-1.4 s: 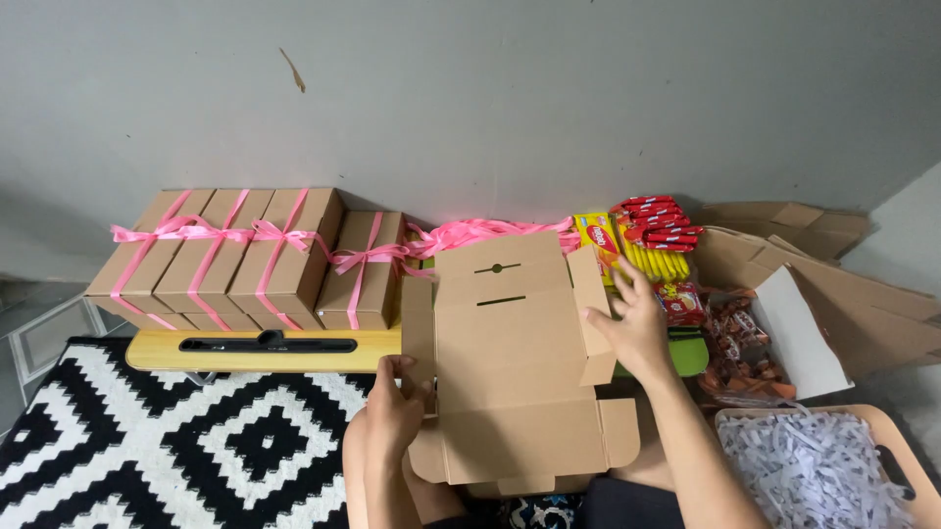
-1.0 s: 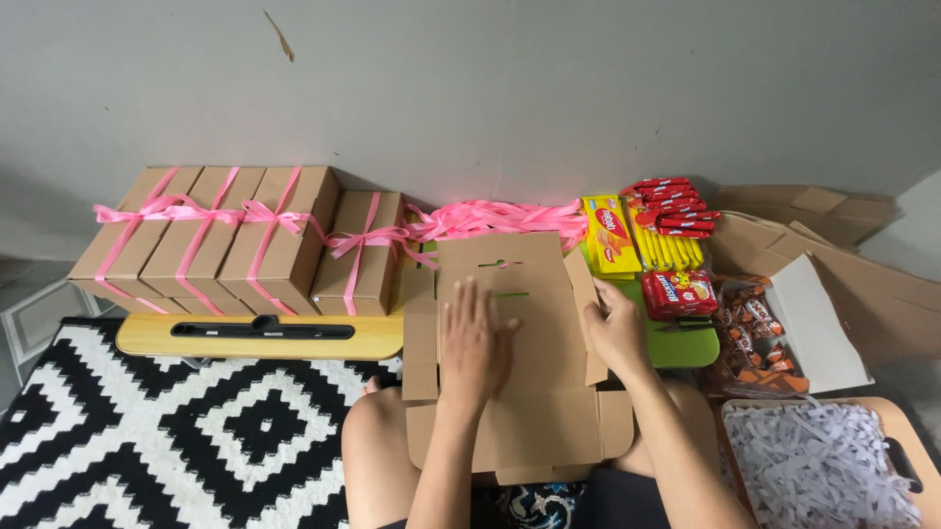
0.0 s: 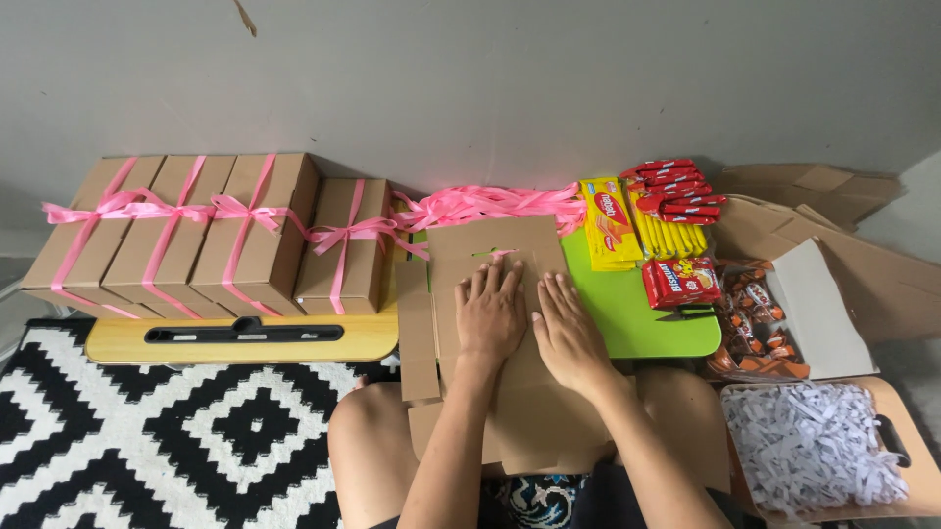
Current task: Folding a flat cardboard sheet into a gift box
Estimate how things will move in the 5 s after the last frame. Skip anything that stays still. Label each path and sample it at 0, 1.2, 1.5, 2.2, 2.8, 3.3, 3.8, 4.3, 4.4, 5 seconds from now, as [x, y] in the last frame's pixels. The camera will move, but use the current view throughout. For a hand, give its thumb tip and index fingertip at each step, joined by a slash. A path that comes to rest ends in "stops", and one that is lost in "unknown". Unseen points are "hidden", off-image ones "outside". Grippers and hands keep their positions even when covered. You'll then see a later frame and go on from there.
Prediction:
left hand: [520, 288]/[519, 267] [518, 283]/[515, 266] [518, 283]/[515, 264] [515, 283]/[510, 264] [547, 285]/[553, 224] [559, 250]/[569, 277] [557, 274]/[560, 253] [559, 275]/[560, 257] [559, 276]/[557, 256] [454, 305]/[440, 297]
right hand: [534, 311]/[541, 282] [577, 373]/[536, 314] [573, 369]/[561, 290] [576, 303]/[592, 279] [584, 302]/[592, 284] [578, 293]/[582, 286] [553, 313]/[562, 299] [560, 321]/[562, 318] [557, 325]/[560, 323] [557, 324]/[559, 298]

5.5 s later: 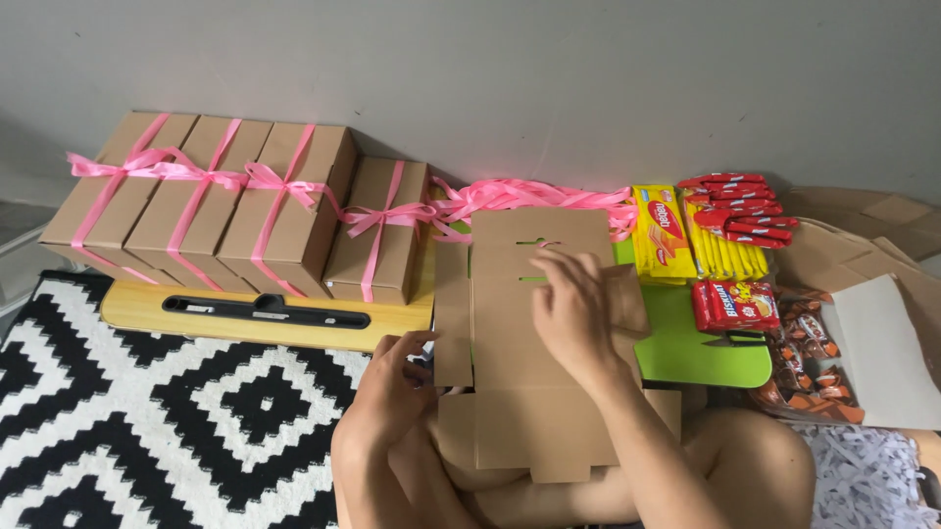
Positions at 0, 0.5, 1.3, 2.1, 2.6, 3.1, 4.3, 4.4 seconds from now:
left hand: [427, 397]/[438, 338] [461, 325]/[437, 327] [491, 325]/[475, 287] [496, 346]/[492, 301] [497, 340]/[486, 296] [500, 337]/[486, 293] [525, 323]/[502, 289] [526, 323]/[502, 289]
right hand: [548, 288]/[534, 260] [463, 265]/[461, 226] [476, 299]/[476, 290] [498, 310]/[494, 297] [576, 331]/[588, 261] [602, 295]/[601, 274] [587, 310]/[590, 286] [588, 308]/[593, 285]

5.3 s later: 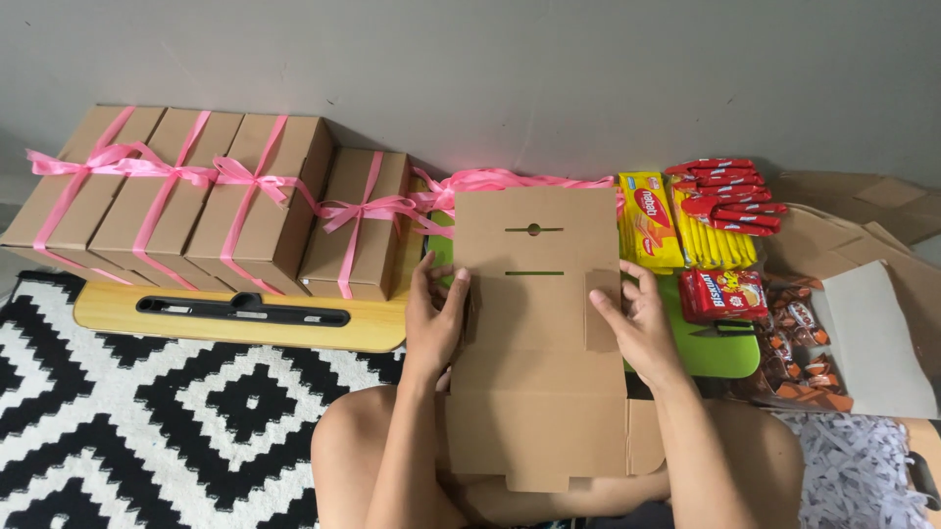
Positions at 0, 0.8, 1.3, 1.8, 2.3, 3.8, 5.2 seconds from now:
flat brown cardboard box blank: [537, 332] [536, 361] [536, 362] [541, 367] [541, 365] [542, 379] [542, 386]
left hand: [466, 275]/[435, 255] [483, 283]/[463, 273] [434, 304]/[449, 285] [468, 340]/[453, 282] [440, 317]/[459, 286] [456, 299]/[458, 303] [478, 303]/[470, 298]
right hand: [592, 296]/[616, 259] [595, 299]/[605, 273] [595, 298]/[607, 275] [595, 304]/[607, 283] [598, 307]/[604, 280] [634, 326]/[612, 306] [565, 378]/[585, 328]

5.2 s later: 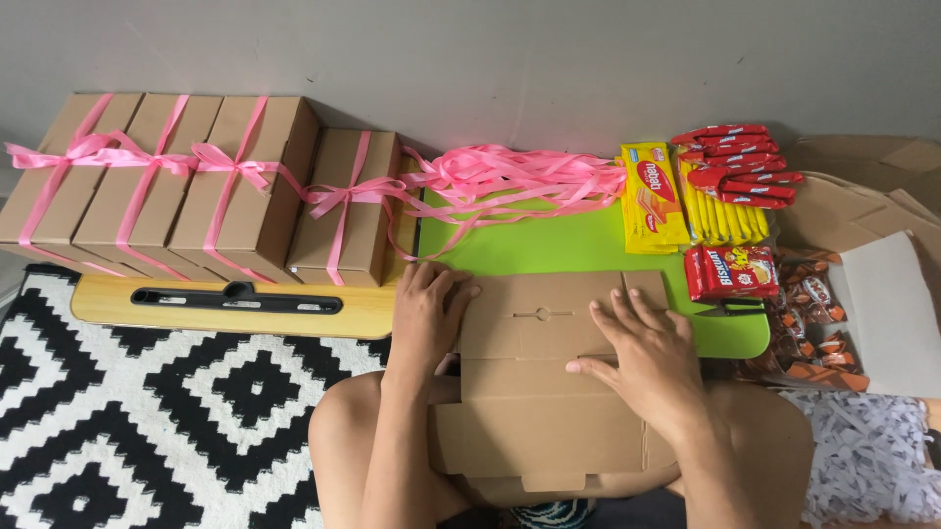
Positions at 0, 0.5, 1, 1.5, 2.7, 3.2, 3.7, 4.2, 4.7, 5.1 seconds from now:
left hand: [477, 286]/[469, 282] [480, 290]/[472, 278] [477, 287]/[472, 282] [476, 288]/[472, 284] [473, 277]/[469, 275] [480, 293]/[471, 276] [491, 305]/[470, 273] [490, 305]/[469, 270] [486, 293]/[472, 265] [492, 295]/[472, 259]
right hand: [570, 362]/[592, 309] [565, 359]/[573, 298] [484, 334]/[516, 291] [536, 329]/[589, 288] [523, 300]/[575, 266] [526, 299]/[578, 265] [527, 298]/[579, 265] [527, 298]/[578, 264] [526, 301]/[547, 259] [542, 309]/[584, 272]

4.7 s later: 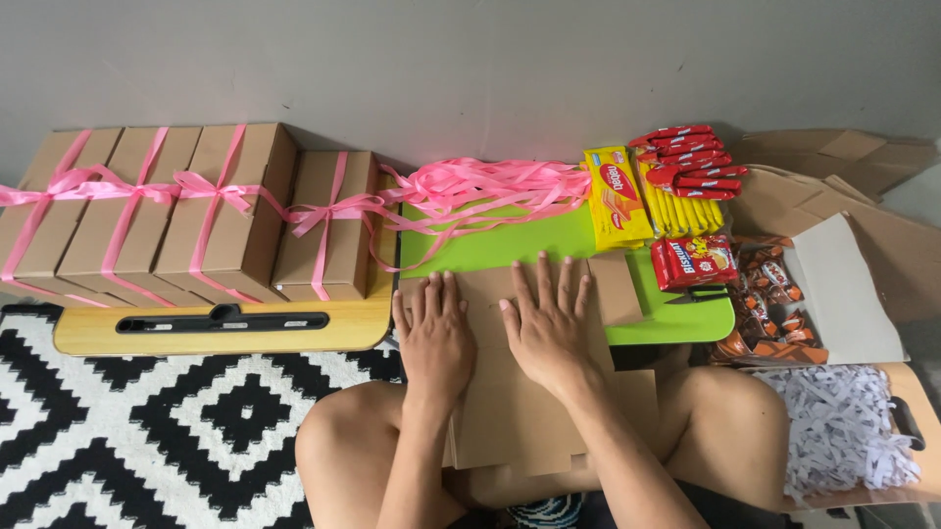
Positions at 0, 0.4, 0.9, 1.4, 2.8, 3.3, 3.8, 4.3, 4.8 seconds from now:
flat brown cardboard box blank: [532, 360] [530, 363] [531, 365] [530, 364] [525, 362] [522, 365] [526, 350] stops
left hand: [464, 301]/[449, 274] [469, 302]/[448, 269] [471, 304]/[448, 270] [471, 304]/[446, 269] [467, 304]/[443, 268] [509, 345]/[443, 265] [485, 299]/[468, 284] [453, 261]/[445, 245] [461, 255]/[438, 238]
right hand: [503, 305]/[520, 264] [518, 312]/[556, 274] [508, 314]/[545, 277] [483, 321]/[513, 280] [477, 313]/[507, 272] [650, 324]/[613, 284] [630, 288]/[622, 253] [605, 286]/[604, 282] [592, 286]/[602, 289]

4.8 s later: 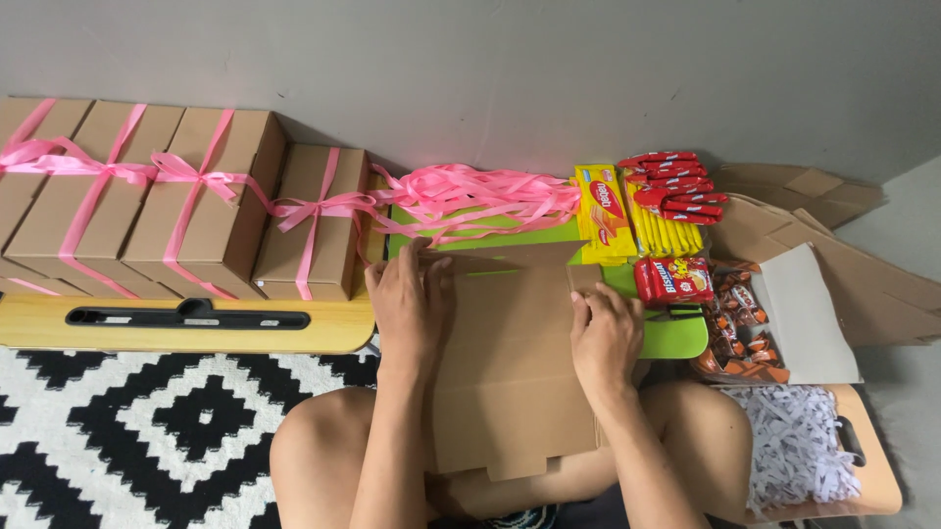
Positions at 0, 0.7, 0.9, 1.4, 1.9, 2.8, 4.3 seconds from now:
flat brown cardboard box blank: [509, 350] [507, 354] [506, 354] [507, 347] [504, 340] [497, 334] [504, 359]
left hand: [455, 257]/[432, 238] [446, 255]/[425, 251] [443, 262]/[424, 255] [439, 362]/[406, 301] [413, 318]/[378, 294] [425, 302]/[407, 276] [457, 312]/[433, 285]
right hand: [573, 296]/[581, 300] [524, 305]/[542, 294] [530, 310]/[543, 293] [540, 304]/[538, 248] [536, 299]/[572, 219] [540, 298]/[549, 271] [532, 296]/[565, 276]

